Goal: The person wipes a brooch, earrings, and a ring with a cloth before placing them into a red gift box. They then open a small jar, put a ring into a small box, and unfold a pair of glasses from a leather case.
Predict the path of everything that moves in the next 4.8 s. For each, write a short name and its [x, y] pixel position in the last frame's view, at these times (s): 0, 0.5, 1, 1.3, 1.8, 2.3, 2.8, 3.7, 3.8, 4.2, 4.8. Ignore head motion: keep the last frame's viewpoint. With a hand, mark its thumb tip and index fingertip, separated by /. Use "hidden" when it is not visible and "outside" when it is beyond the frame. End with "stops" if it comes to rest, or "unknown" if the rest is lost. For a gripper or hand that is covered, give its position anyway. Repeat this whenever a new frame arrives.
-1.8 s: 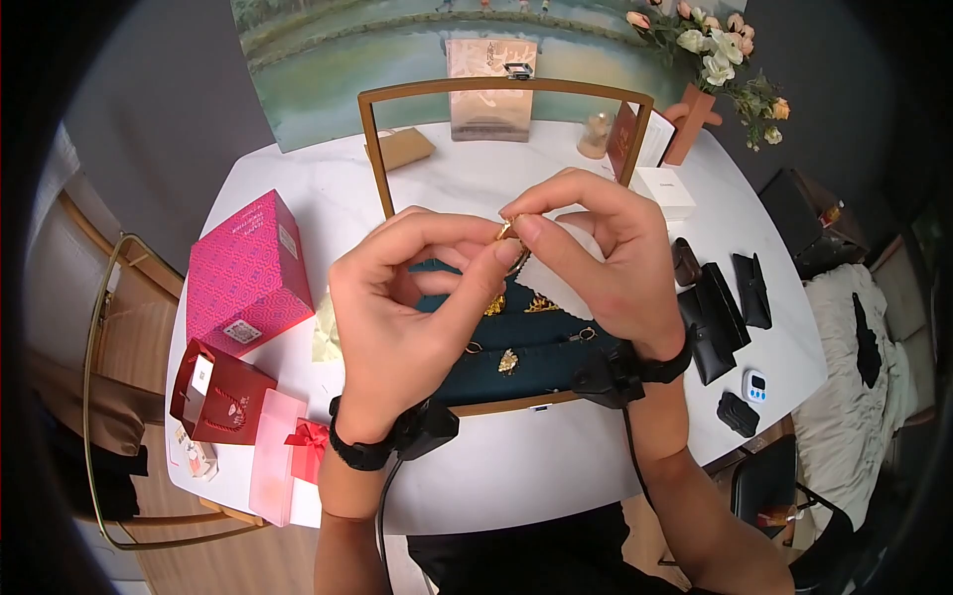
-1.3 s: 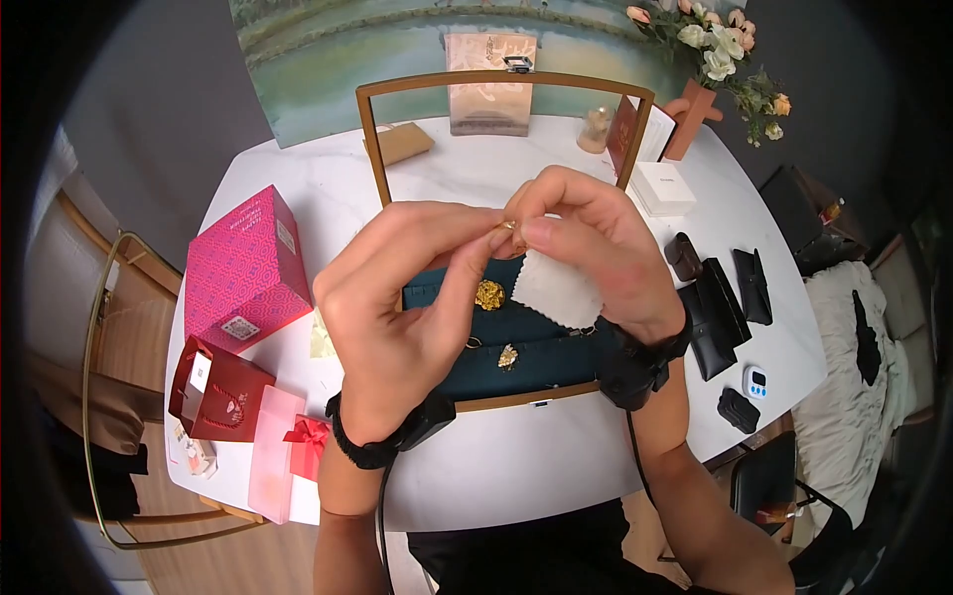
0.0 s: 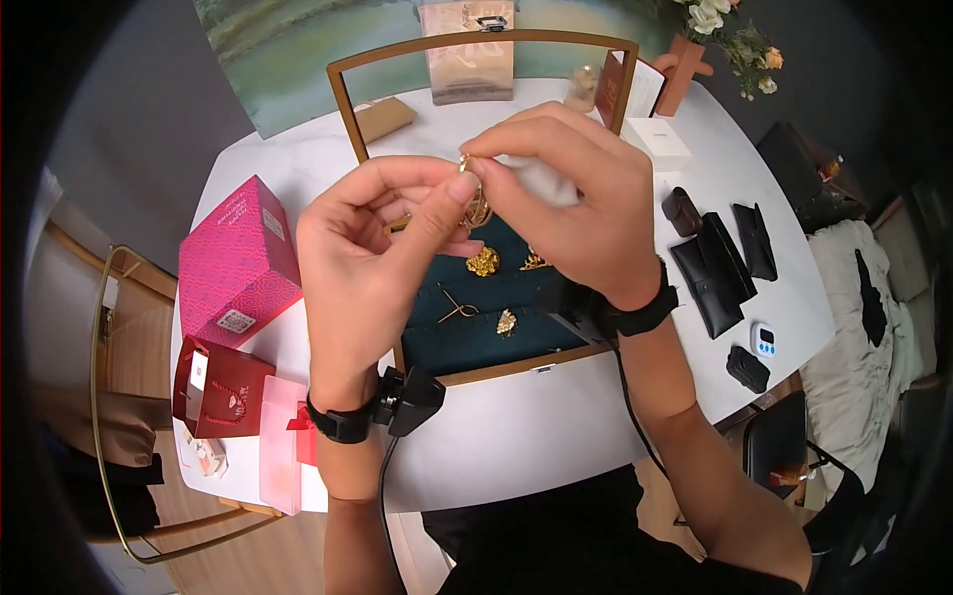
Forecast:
white polishing cloth: [546, 181] [521, 178] [498, 175] [517, 186] [539, 184] [548, 190] [530, 194] [540, 201] [540, 206] [543, 210] [593, 260]
gold oval hoop earring: [471, 190] [458, 190] [460, 194] [461, 194] [462, 178] [470, 174] [453, 158] [476, 178] [474, 183] [471, 174] [559, 269]
left hand: [459, 181]/[459, 167] [459, 181]/[451, 183] [454, 179]/[447, 177] [456, 176]/[448, 175] [456, 177]/[447, 168] [456, 178]/[448, 163] [444, 177]/[436, 162] [461, 179]/[452, 154] [458, 179]/[450, 156] [457, 182]/[445, 159] [381, 180]/[369, 147]
right hand: [488, 165]/[488, 151] [481, 180]/[492, 174] [483, 178]/[484, 170] [480, 173]/[491, 162] [485, 164]/[491, 153] [494, 167]/[503, 153] [485, 172]/[473, 142] [502, 163]/[491, 152] [501, 169]/[489, 161] [499, 185]/[492, 171] [568, 254]/[567, 250]

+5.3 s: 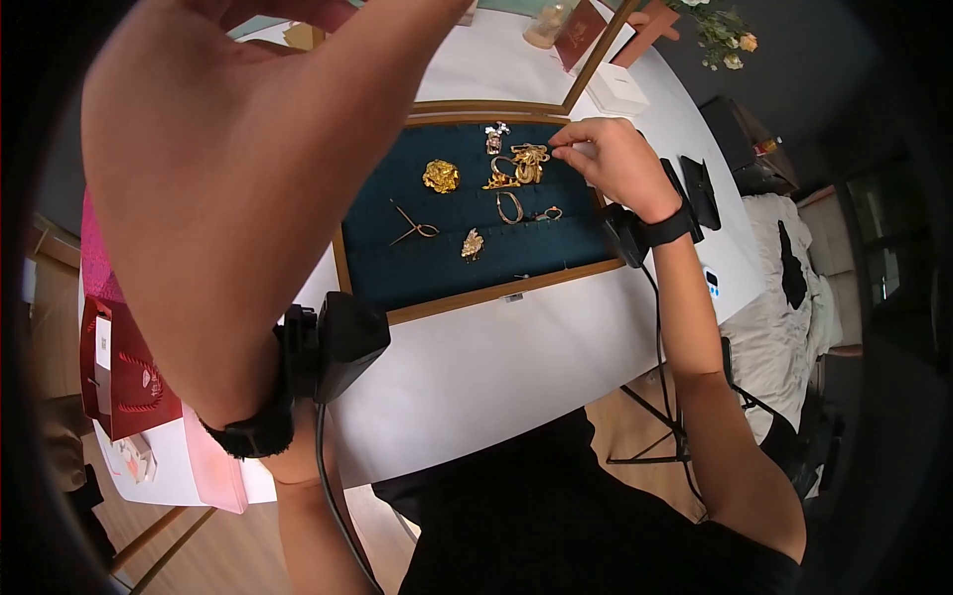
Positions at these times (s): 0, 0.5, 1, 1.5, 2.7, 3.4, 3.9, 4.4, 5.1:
white polishing cloth: [585, 155] [576, 189] [623, 126] [660, 89] [687, 94] [682, 111] [691, 106] [694, 98] [682, 102]
gold flower brooch with amber stone and dangling hoops: [529, 161] [527, 155] [581, 51] [555, 18] [555, 9] [573, 13] [576, 12] [572, 11] [569, 19]
left hand: [424, 31]/[407, 3] [476, 33]/[452, 7] [552, 27]/[494, 85] [566, 16]/[551, 4] [590, 32]/outside [561, 5]/outside [559, 21]/outside [553, 25]/outside [565, 28]/outside
right hand: [558, 152]/[558, 144] [545, 166]/[555, 163] [605, 61]/[604, 65] [594, 72]/[612, 16] [605, 105]/[617, 21] [648, 66]/[627, 25] [648, 76]/[641, 31] [634, 90]/[639, 41] [614, 125]/[631, 65]

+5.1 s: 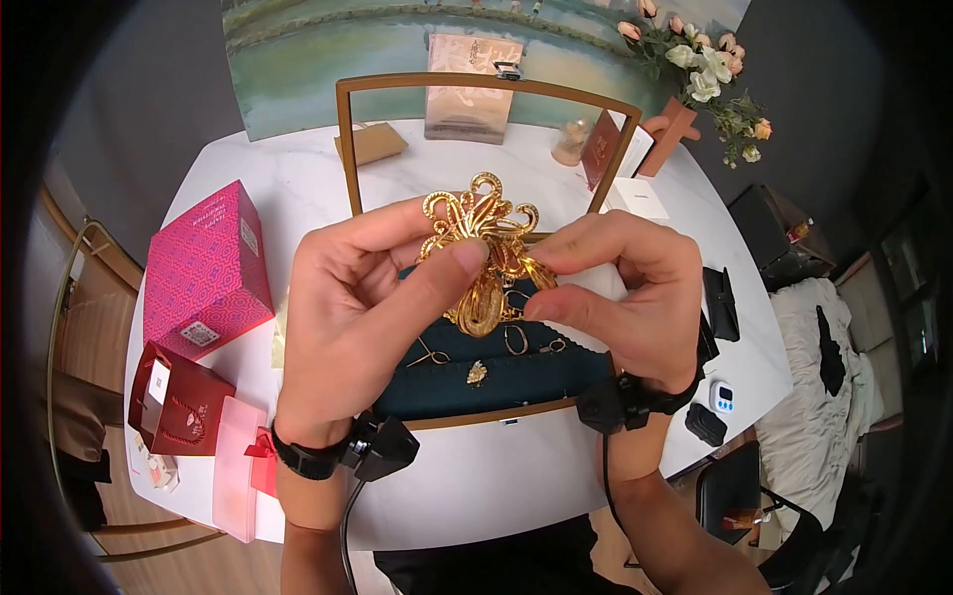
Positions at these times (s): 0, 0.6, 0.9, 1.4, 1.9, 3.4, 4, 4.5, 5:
white polishing cloth: [591, 293] [586, 296] [601, 285] [571, 323] [563, 291] [547, 281] [523, 317] [528, 312] [522, 293]
gold flower brooch with amber stone and dangling hoops: [481, 239] [484, 219] [480, 201] [489, 234] [492, 227] [468, 279] [451, 263] [442, 243] [447, 287]
left hand: [467, 259]/[485, 208] [451, 243]/[467, 188] [458, 230]/[460, 170] [486, 265]/[468, 196] [461, 226]/[455, 197] [461, 207]/[448, 244] [445, 193]/[458, 232] [447, 192]/[465, 233] [420, 182]/[429, 256]
right hand: [523, 325]/[541, 267] [555, 242]/[560, 208] [522, 296]/[562, 228] [550, 236]/[520, 213] [544, 209]/[520, 200] [487, 264]/[497, 264] [475, 245]/[485, 265] [483, 246]/[491, 259] [458, 269]/[477, 271]

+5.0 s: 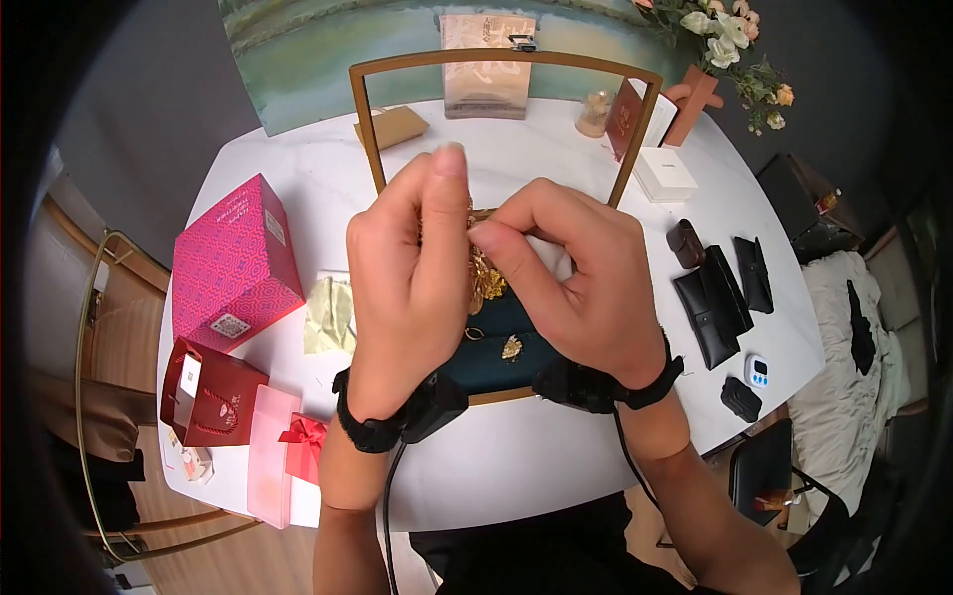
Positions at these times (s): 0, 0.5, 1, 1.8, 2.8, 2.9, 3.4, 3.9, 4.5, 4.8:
white polishing cloth: [552, 259] [563, 274] [627, 204] [524, 146] [594, 132] [558, 149] [580, 142] [560, 157] [524, 172] [528, 185]
gold flower brooch with amber stone and dangling hoops: [475, 256] [494, 199] [523, 193] [530, 198] [507, 206] [515, 220] [516, 209] [515, 192] [487, 171] [499, 165]
left hand: [440, 150]/[455, 226] [492, 174]/[504, 171] [517, 208]/[514, 173] [517, 204]/[514, 176] [487, 192]/[496, 182] [497, 204]/[508, 196] [501, 202]/[512, 202] [498, 187]/[513, 178] [481, 185]/[482, 175] [496, 194]/[493, 181]
right hand: [485, 237]/[505, 239] [532, 185]/[528, 202] [622, 144]/[610, 131] [549, 158]/[547, 155] [623, 135]/[612, 124] [579, 164]/[579, 145] [579, 141]/[570, 146] [566, 144]/[567, 143] [531, 196]/[518, 176] [535, 196]/[532, 174]

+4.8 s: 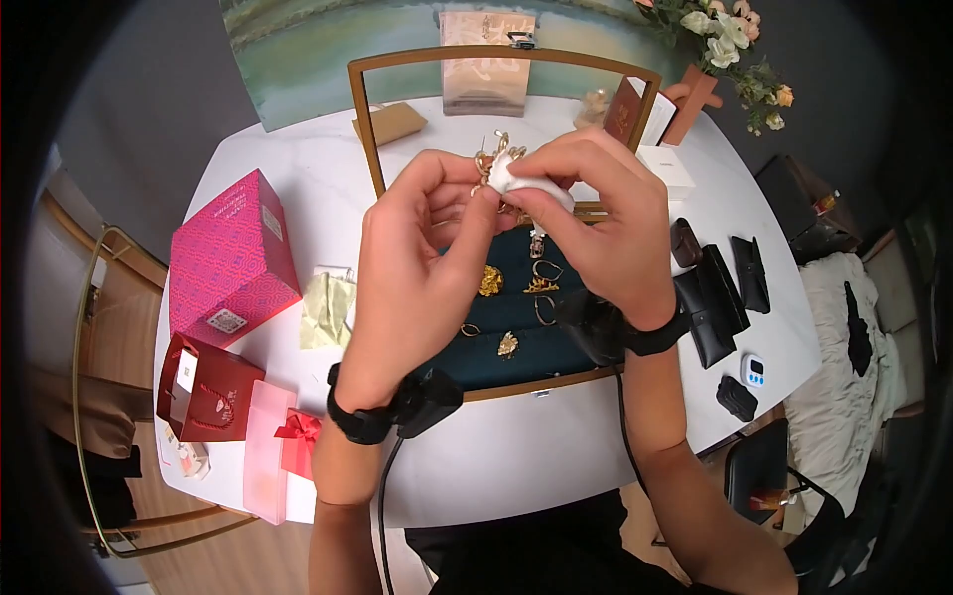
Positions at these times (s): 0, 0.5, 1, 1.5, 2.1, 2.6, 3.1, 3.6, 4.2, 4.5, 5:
white polishing cloth: [524, 181] [527, 193] [519, 189] [573, 147] [535, 143] [530, 171] [533, 191] [554, 198] [531, 182] [547, 169] [575, 140]
gold flower brooch with amber stone and dangling hoops: [496, 161] [497, 165] [500, 161] [510, 177] [505, 176] [498, 181] [508, 200] [512, 189] [502, 217] [507, 187] [494, 175]
left hand: [493, 190]/[489, 177] [506, 198]/[495, 191] [492, 179]/[497, 183] [473, 166]/[490, 166] [471, 163]/[491, 161] [509, 185]/[501, 168] [517, 216]/[514, 188] [501, 186]/[506, 164] [507, 221]/[510, 199] [533, 232]/[509, 156] [507, 181]/[512, 166]
right hand: [531, 192]/[528, 170] [519, 191]/[512, 165] [519, 194]/[509, 170] [594, 125]/[585, 113] [551, 149]/[545, 133] [543, 177]/[535, 160] [532, 205]/[532, 199] [544, 171]/[530, 184] [535, 205]/[537, 194] [540, 183]/[545, 182] [610, 129]/[591, 144]

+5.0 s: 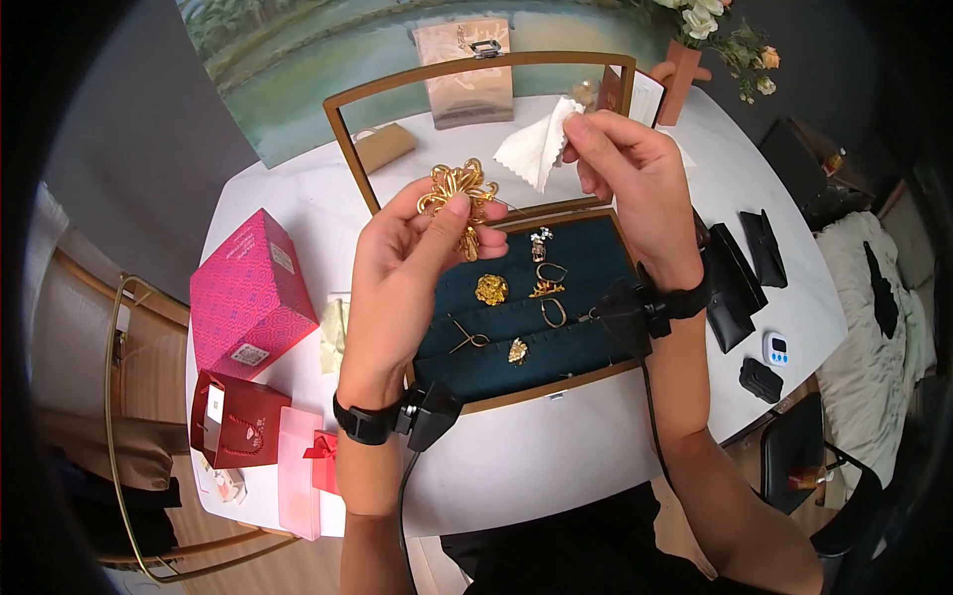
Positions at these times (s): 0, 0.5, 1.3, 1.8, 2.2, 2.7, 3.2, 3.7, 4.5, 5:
white polishing cloth: [536, 146] [482, 192] [502, 154] [503, 213] [512, 140] [489, 167] [497, 191] [491, 190] [497, 185] [478, 169]
gold flower brooch with amber stone and dangling hoops: [460, 195] [472, 217] [443, 189] [458, 205] [444, 181] [436, 180] [465, 193] [465, 186] [468, 183] [447, 165]
left hand: [470, 200]/[479, 182] [489, 216]/[500, 209] [437, 190]/[456, 176] [484, 212]/[474, 184] [444, 186]/[448, 169] [424, 183]/[429, 165] [474, 206]/[461, 185] [454, 197]/[455, 169] [465, 201]/[459, 179] [432, 186]/[441, 169]
right hand: [567, 127]/[554, 146] [503, 202]/[510, 200] [525, 146]/[514, 149] [491, 190]/[505, 196] [546, 124]/[525, 135] [507, 157]/[492, 164] [491, 187]/[492, 176] [489, 185]/[492, 173] [501, 169]/[500, 165] [497, 165]/[498, 151]

